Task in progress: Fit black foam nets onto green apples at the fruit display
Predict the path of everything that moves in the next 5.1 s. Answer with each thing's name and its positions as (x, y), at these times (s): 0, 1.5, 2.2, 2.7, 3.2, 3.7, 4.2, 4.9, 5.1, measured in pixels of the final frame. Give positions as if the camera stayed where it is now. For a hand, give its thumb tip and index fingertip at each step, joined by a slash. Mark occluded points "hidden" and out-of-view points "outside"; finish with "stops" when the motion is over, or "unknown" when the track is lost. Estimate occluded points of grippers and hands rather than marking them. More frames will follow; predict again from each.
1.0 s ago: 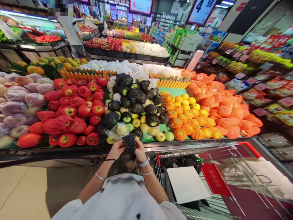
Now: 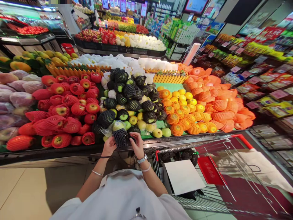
black foam net: (122, 139) (116, 129) (119, 136) (118, 136) (117, 138) stops
green apple: (126, 125) (136, 122) (127, 135) (127, 135) (127, 137) (127, 138) (127, 138) (127, 139) (126, 141)
right hand: (130, 139)/(130, 134) (134, 127)/(141, 117) (127, 142)/(128, 126) (127, 141)/(131, 125) (128, 140)/(127, 131) (130, 140)/(128, 132) (130, 139)/(128, 132) (130, 139)/(127, 133) (129, 141)/(126, 133)

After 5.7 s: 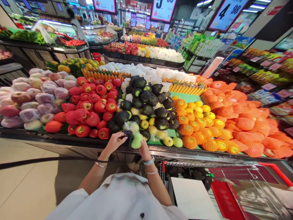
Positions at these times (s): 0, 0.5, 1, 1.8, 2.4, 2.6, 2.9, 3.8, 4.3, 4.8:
black foam net: (128, 137) (129, 136) (128, 138) (129, 144) (128, 139) (130, 139) (131, 138) (135, 145) (138, 142) (139, 143)
green apple: (136, 141) (136, 140) (136, 140) (132, 142) (130, 136) (131, 135) (131, 135) (135, 145) (138, 142) (139, 142)
left hand: (125, 138)/(126, 139) (127, 141)/(128, 141) (131, 148)/(128, 136) unknown
right hand: (141, 140)/(138, 134) (141, 140)/(138, 133) (138, 141)/(139, 133) (139, 139)/(136, 140) (138, 138)/(135, 138) (139, 138)/(140, 134) (146, 136)/(147, 133) (140, 140)/(137, 135) (145, 137)/(137, 136) (143, 135)/(140, 134)

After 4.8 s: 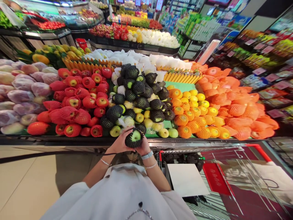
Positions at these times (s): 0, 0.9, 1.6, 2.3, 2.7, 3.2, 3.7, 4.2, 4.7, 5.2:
black foam net: (134, 139) (135, 135) (134, 136) (124, 134) (139, 132) (125, 134) (130, 131) (125, 132) (121, 134) (122, 135)
green apple: (134, 137) (135, 135) (134, 136) (124, 134) (139, 132) (125, 134) (130, 131) (125, 132) (121, 134) (122, 135)
right hand: (138, 130)/(134, 129) (147, 133)/(143, 127) (145, 130)/(140, 129) (120, 143)/(124, 129) (148, 128)/(146, 124) (135, 134)/(135, 127) (137, 133)/(137, 127) (130, 138)/(134, 128) (127, 136)/(125, 132) (125, 143)/(123, 132)

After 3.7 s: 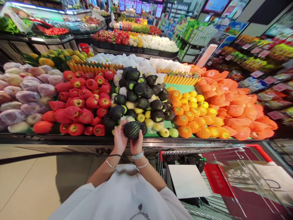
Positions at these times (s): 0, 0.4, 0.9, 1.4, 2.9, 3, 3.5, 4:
black foam net: (132, 130) (127, 130) (124, 132) (125, 133) (125, 136) (125, 136) (131, 135) (142, 131)
green apple: (132, 130) (127, 130) (124, 132) (125, 133) (125, 136) (125, 136) (131, 135) (142, 131)
left hand: (117, 126)/(125, 121) (118, 127)/(122, 124) (116, 127)/(120, 124) (117, 128)/(120, 126) (123, 133)/(125, 129) (124, 134)/(126, 130) (126, 130)/(130, 127) (134, 126)/(137, 123)
right hand: (139, 131)/(139, 126) (132, 136)/(136, 127) (130, 133)/(127, 130) (127, 141)/(125, 130) (124, 138)/(122, 132) (124, 138)/(122, 135) (129, 138)/(129, 131) (151, 130)/(145, 126)

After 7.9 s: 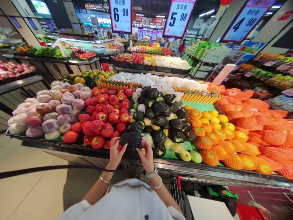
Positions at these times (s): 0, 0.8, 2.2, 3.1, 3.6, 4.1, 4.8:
black foam net: (131, 141) (142, 157) (148, 153) (144, 151) (147, 144) (146, 145) (144, 145)
green apple in plastic wrap: (177, 147) (177, 147) (177, 147) (177, 147) (176, 145) (176, 146) (181, 152)
right hand: (138, 149)/(142, 139) (148, 160)/(148, 152) (158, 152)/(155, 147) (159, 150)/(157, 145) (171, 145)/(179, 141) (173, 150)/(180, 141) unknown

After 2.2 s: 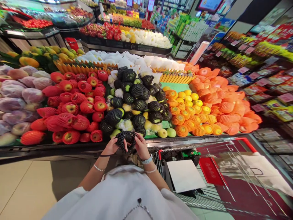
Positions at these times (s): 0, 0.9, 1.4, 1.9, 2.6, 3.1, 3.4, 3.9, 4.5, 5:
black foam net: (126, 140) (122, 139) (124, 131) (124, 132) (122, 133) (125, 133) (124, 131) (123, 134) stops
green apple in plastic wrap: (156, 128) (156, 128) (155, 126) (155, 127) (158, 132) (161, 136) (161, 133) (137, 130) (131, 131) (130, 130)
right hand: (135, 137)/(133, 133) (137, 135)/(136, 130) (151, 127)/(157, 122) (152, 131)/(158, 122) unknown

